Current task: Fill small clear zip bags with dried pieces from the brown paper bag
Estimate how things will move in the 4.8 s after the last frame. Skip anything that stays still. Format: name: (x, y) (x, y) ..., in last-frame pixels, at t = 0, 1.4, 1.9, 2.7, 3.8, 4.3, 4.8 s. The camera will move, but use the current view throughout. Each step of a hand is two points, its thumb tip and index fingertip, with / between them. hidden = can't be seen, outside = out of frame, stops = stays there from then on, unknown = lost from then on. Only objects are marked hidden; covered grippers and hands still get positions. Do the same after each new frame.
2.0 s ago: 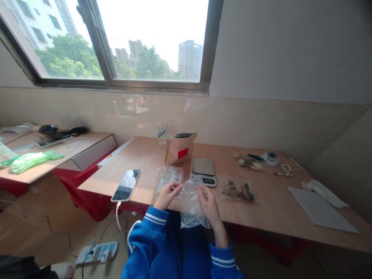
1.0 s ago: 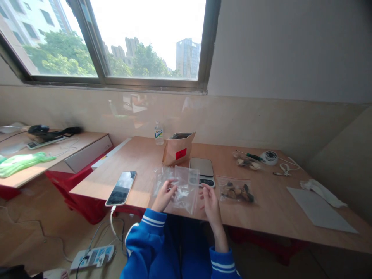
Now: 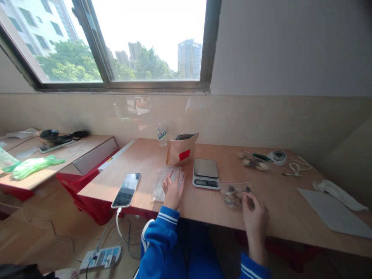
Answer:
clear zip bag with red seal line: (237, 195) (204, 179) (194, 191) (197, 191) (178, 168) (171, 166) (172, 169)
left hand: (182, 182)/(181, 173) (214, 210)/(216, 197) (200, 194)/(202, 199) (203, 194)/(203, 204) (173, 168)/(181, 167) (170, 167)/(176, 164) (169, 169)/(176, 167)
right hand: (241, 196)/(240, 194) (215, 189)/(216, 188) (200, 197)/(197, 195) (213, 191)/(212, 193) (191, 162)/(190, 161) (171, 170)/(175, 171) (172, 170)/(172, 169)

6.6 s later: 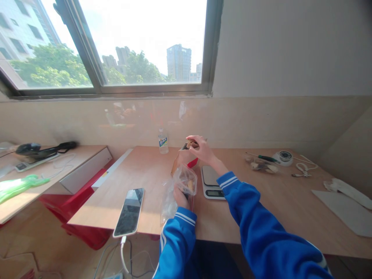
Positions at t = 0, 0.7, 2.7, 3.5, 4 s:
right hand: (192, 146)/(186, 139) (189, 145)/(190, 145) (195, 141)/(188, 142) (190, 184)/(186, 188) (188, 195)/(187, 195)

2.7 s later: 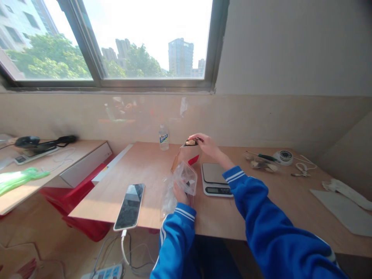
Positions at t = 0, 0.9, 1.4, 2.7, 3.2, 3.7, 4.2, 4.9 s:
clear zip bag with red seal line: (185, 179) (185, 179) (184, 180) (187, 181) (187, 181) (188, 181) (202, 190) (217, 201)
handful of dark dried pieces: hidden hidden (191, 186) (195, 184) (197, 143) hidden hidden hidden
right hand: (196, 138)/(190, 139) (191, 181)/(187, 185) (188, 191)/(187, 191) (193, 190)/(190, 186) (194, 144)/(191, 141) (194, 144)/(191, 137) (212, 181)/(211, 181) (223, 199)/(220, 188)

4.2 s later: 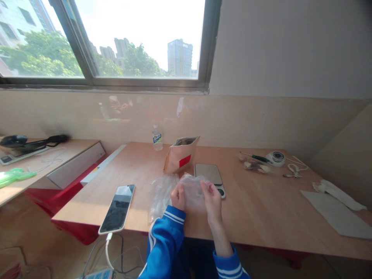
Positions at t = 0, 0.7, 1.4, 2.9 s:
clear zip bag with red seal line: (192, 191) (207, 203) (208, 202) (168, 196)
left hand: (180, 183)/(189, 182) (201, 181)/(200, 189) (208, 199)/(206, 201) (153, 196)/(150, 192)
right hand: (202, 182)/(202, 182) (211, 200)/(209, 190) (222, 192)/(210, 191) (249, 166)/(246, 166)

